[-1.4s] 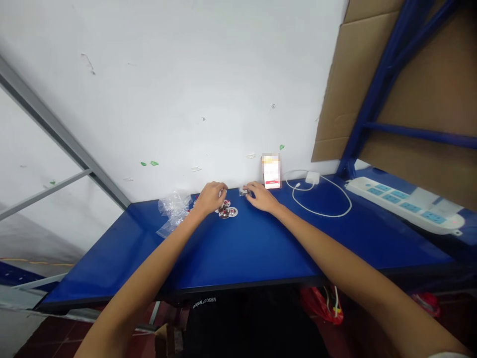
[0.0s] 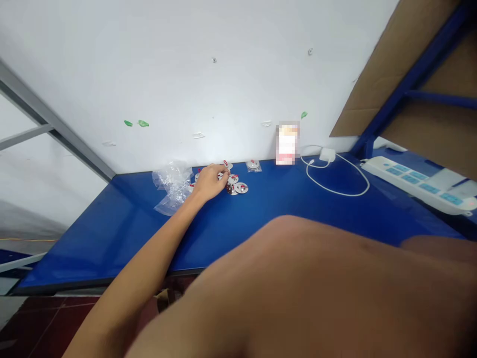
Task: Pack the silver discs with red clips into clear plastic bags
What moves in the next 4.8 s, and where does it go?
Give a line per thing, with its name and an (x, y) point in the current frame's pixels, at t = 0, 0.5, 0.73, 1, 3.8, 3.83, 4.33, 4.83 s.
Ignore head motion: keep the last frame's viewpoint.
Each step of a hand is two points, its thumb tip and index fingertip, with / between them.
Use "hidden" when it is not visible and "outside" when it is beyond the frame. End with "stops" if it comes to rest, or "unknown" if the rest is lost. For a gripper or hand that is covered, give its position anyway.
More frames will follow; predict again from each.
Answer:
clear plastic bag: hidden hidden hidden hidden (223, 185) (224, 185) (218, 186) (230, 173)
left hand: (226, 174)/(230, 176) (229, 179)/(234, 176) (229, 185)/(237, 180) (218, 174)/(224, 172) (220, 167)/(217, 172) (220, 167)/(217, 173) (220, 168)/(217, 174) (219, 162)/(219, 168)

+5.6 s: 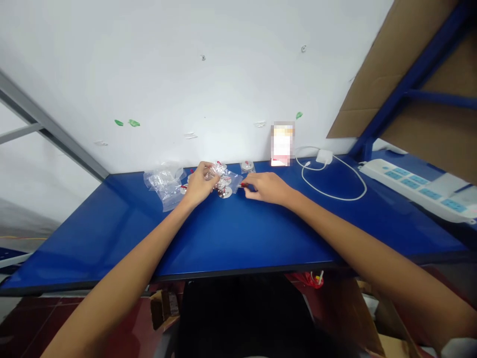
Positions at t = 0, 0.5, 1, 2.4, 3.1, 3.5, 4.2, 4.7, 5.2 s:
clear plastic bag: (228, 180) (232, 184) (234, 187) (236, 190) (236, 184) (235, 189) (240, 195) (248, 190) (241, 183)
silver disc with red clip: (245, 186) (253, 168) (242, 188) (243, 189) (240, 182) (237, 185) (243, 189) (247, 188) (239, 187)
left hand: (220, 177)/(214, 169) (220, 178)/(216, 166) (238, 195)/(231, 190) (229, 188)/(232, 193) (231, 181)/(233, 185) (234, 180)/(235, 185) (234, 176)/(238, 183) (246, 193)/(251, 184) (239, 181)/(241, 180)
right hand: (247, 190)/(242, 189) (258, 171)/(251, 169) (249, 187)/(239, 188) (251, 188)/(242, 189) (248, 180)/(239, 180) (245, 185)/(239, 187) (249, 179)/(241, 182) (253, 175)/(249, 178) (245, 178)/(245, 181)

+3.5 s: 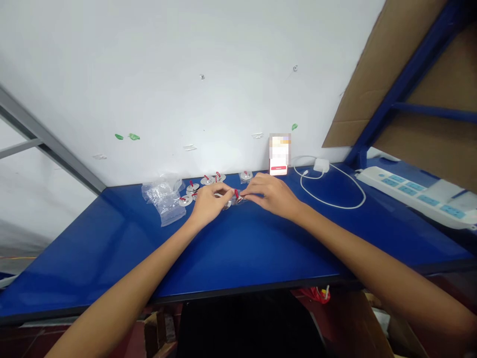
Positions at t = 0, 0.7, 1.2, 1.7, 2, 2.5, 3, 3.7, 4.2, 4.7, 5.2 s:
clear plastic bag: (236, 200) (241, 207) (249, 201) (241, 194) (242, 198) (244, 198) (245, 204) (242, 201) (243, 198) (245, 201) (246, 201)
silver disc with red clip: (238, 197) (244, 201) (248, 201) (240, 199) (241, 202) (250, 196) (250, 200) (248, 200) (247, 196) stops
left hand: (234, 191)/(235, 196) (234, 187)/(239, 194) (247, 204)/(251, 195) (239, 192)/(241, 191) (239, 192)/(241, 192) (223, 195)/(232, 192) (220, 200)/(222, 205) (228, 211)/(230, 205) (224, 191)/(231, 191) (238, 206)/(246, 207) (238, 209)/(246, 210)
right hand: (245, 196)/(240, 198) (249, 191)/(242, 193) (253, 186)/(250, 189) (245, 189)/(245, 192) (246, 189)/(243, 190) (254, 202)/(249, 204) (248, 213)/(248, 204) (246, 209)/(249, 205) (244, 209)/(250, 206) (248, 212)/(246, 211) (251, 211)/(249, 211)

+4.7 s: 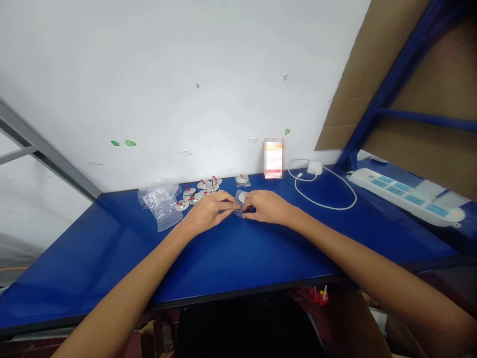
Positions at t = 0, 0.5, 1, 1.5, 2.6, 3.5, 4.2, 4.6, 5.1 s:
silver disc with red clip: (243, 199) (243, 199) (243, 199) (241, 199) (247, 201) (238, 203) (235, 204) (234, 201) (237, 199)
left hand: (234, 209)/(242, 210) (234, 212)/(242, 213) (237, 213)/(246, 214) (235, 207)/(242, 205) (236, 209)/(233, 211) (231, 202)/(229, 214) (229, 205)/(226, 216) (229, 207)/(226, 212) (230, 205)/(233, 208)
right hand: (244, 216)/(242, 214) (247, 214)/(245, 214) (250, 212)/(248, 214) (246, 202)/(244, 204) (242, 205)/(239, 206) (245, 208)/(236, 201) (245, 207)/(236, 200) (243, 205)/(236, 200) (242, 203)/(236, 200)

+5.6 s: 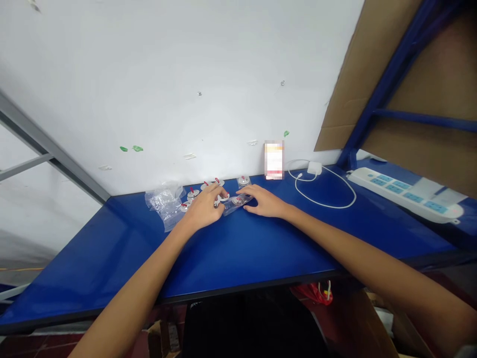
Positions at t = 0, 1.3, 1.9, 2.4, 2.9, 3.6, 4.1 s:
clear plastic bag: (235, 203) (238, 195) (235, 195) (237, 194) (242, 194) (238, 202) (242, 204)
left hand: (221, 205)/(228, 198) (231, 191)/(230, 194) (229, 193)/(223, 181) (227, 191)/(223, 191) (232, 192)/(235, 183) (232, 193)/(233, 194) (236, 197)/(237, 196)
right hand: (244, 208)/(235, 194) (241, 193)/(239, 196) (240, 191)/(239, 196) (244, 185)/(242, 192) (246, 183)/(244, 186) (240, 198)/(238, 197) (241, 194)/(238, 197)

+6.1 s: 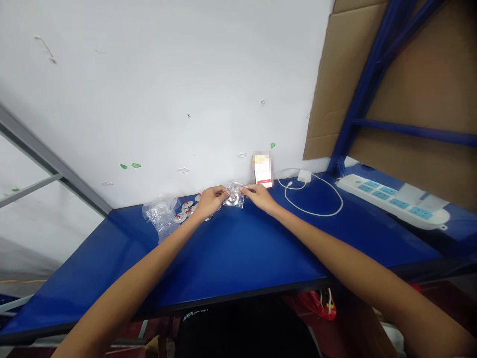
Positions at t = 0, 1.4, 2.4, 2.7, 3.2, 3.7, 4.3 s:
left hand: (231, 191)/(228, 199) (227, 191)/(230, 193) (230, 183)/(225, 190) (207, 194)/(207, 203) (205, 207)/(206, 212) (202, 208)/(205, 211) (177, 211)/(171, 209)
right hand: (238, 187)/(239, 195) (230, 199)/(228, 192) (247, 192)/(245, 181) (244, 199)/(238, 196) (237, 206)/(227, 193) (237, 206)/(227, 199) (235, 213)/(228, 216)

